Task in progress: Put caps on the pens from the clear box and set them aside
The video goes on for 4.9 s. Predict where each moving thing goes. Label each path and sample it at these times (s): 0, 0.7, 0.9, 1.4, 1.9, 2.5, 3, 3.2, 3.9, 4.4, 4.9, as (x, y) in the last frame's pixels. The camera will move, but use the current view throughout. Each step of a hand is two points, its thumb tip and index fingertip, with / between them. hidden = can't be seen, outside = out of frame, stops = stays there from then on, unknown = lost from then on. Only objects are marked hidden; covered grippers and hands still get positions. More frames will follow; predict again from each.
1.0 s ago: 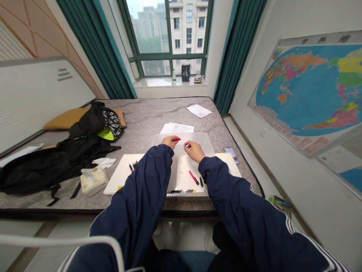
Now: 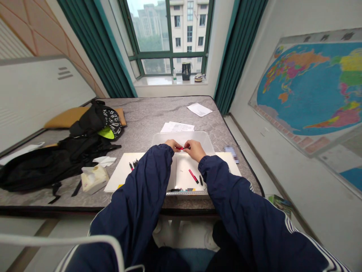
red pen with black grip: (180, 147) (182, 147) (180, 146) (181, 144) (181, 144) (182, 143) (182, 142) (182, 142) (180, 136) (177, 135) (173, 135)
left hand: (179, 152)/(183, 149) (182, 150)/(184, 147) (180, 148)/(182, 145) (180, 147)/(181, 144) (181, 147)/(181, 144) (182, 147)/(181, 144) (183, 145)/(181, 142) (183, 145)/(182, 143) (184, 139)/(183, 137) (182, 137)/(180, 136) (179, 136)/(174, 133)
right hand: (184, 150)/(184, 148) (184, 142)/(186, 147) (184, 143)/(186, 143) (185, 142)/(187, 142) (187, 142)/(188, 140) (187, 140)/(187, 141) (186, 139)/(187, 140) (185, 139)/(188, 141) (183, 192)/(181, 188) (182, 190)/(180, 190) (173, 159)/(173, 156)

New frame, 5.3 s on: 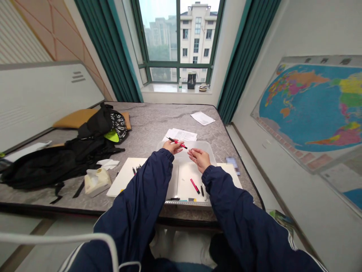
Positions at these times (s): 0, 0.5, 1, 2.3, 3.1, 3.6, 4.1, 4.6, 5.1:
left hand: (183, 142)/(177, 141) (185, 143)/(179, 142) (185, 144)/(179, 142) (186, 145)/(183, 144) (184, 142)/(181, 141) (185, 143)/(181, 141) (185, 143)/(181, 141) (184, 141)/(182, 141) (186, 146)/(187, 146)
right hand: (192, 151)/(193, 150) (190, 153)/(190, 151) (190, 152)/(191, 151) (197, 145)/(195, 154) (190, 150)/(191, 150) (190, 149)/(190, 152) (191, 148)/(189, 152) (186, 151)/(188, 148) (179, 162)/(181, 152)

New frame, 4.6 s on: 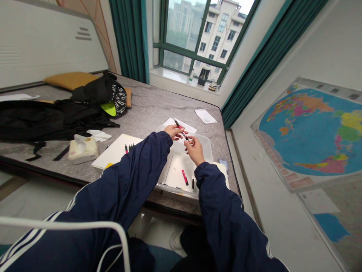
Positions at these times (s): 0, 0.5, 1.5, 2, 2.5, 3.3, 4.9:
red pen with black grip: (182, 130) (183, 135) (141, 119) (133, 137) (125, 152) stops
left hand: (187, 129)/(184, 129) (187, 135)/(187, 136) (146, 123)/(143, 121) unknown
right hand: (186, 141)/(188, 138) (177, 149)/(181, 139) (176, 178)/(174, 156) unknown

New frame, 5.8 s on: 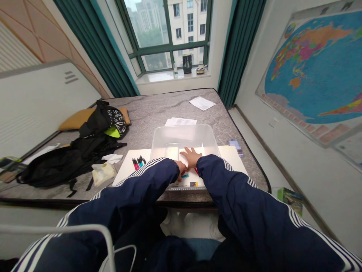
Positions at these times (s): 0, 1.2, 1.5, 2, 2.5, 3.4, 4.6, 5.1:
teal pen: (184, 176) hidden hidden (176, 143) (180, 146) (180, 145) (180, 143) (177, 142)
left hand: (179, 180)/(182, 176) (172, 184)/(173, 180) (176, 174)/(174, 171) (180, 144)/(180, 148) (183, 146)/(183, 147) (183, 145)/(183, 146) (183, 143)/(179, 148) (181, 142)/(180, 145)
right hand: (188, 173)/(180, 154) (184, 168)/(184, 163) (185, 165)/(185, 162) (185, 147)/(184, 147) (183, 145)/(182, 145) (183, 143)/(184, 143) unknown

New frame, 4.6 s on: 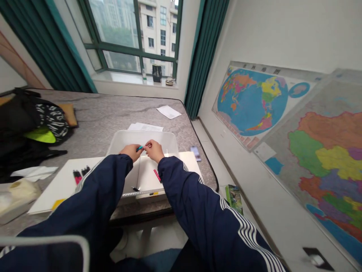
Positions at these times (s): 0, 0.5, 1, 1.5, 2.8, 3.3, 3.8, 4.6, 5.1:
teal pen: (140, 148) (140, 147) (138, 143) (140, 144) (131, 141) (129, 139) (126, 137) (152, 179) (161, 187)
left hand: (145, 149)/(141, 154) (143, 147)/(142, 151) (142, 145)/(142, 143) (144, 146)/(145, 142) (134, 142)/(135, 142) unknown

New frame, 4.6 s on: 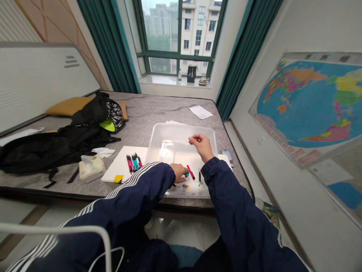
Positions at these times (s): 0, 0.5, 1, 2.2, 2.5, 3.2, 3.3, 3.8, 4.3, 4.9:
teal pen: (186, 175) (194, 185) (194, 185) (171, 135) (172, 136) (174, 141) (172, 140) (166, 139) (166, 143) (166, 149)
left hand: (185, 180)/(186, 176) (191, 187)/(200, 182) (194, 185)/(194, 185) (183, 136)/(181, 136) (184, 137)/(182, 136) (183, 139)/(183, 142) (180, 137)/(182, 142) (174, 132)/(177, 141) (174, 136)/(177, 145) (172, 138)/(178, 148)
right hand: (190, 138)/(192, 139) (194, 137)/(196, 139) (192, 138)/(195, 140) (185, 139)/(187, 141) (185, 139)/(185, 139) (180, 154)/(181, 154) (181, 159)/(180, 159) (181, 157)/(183, 157) (182, 154)/(184, 154) (193, 144)/(195, 145)

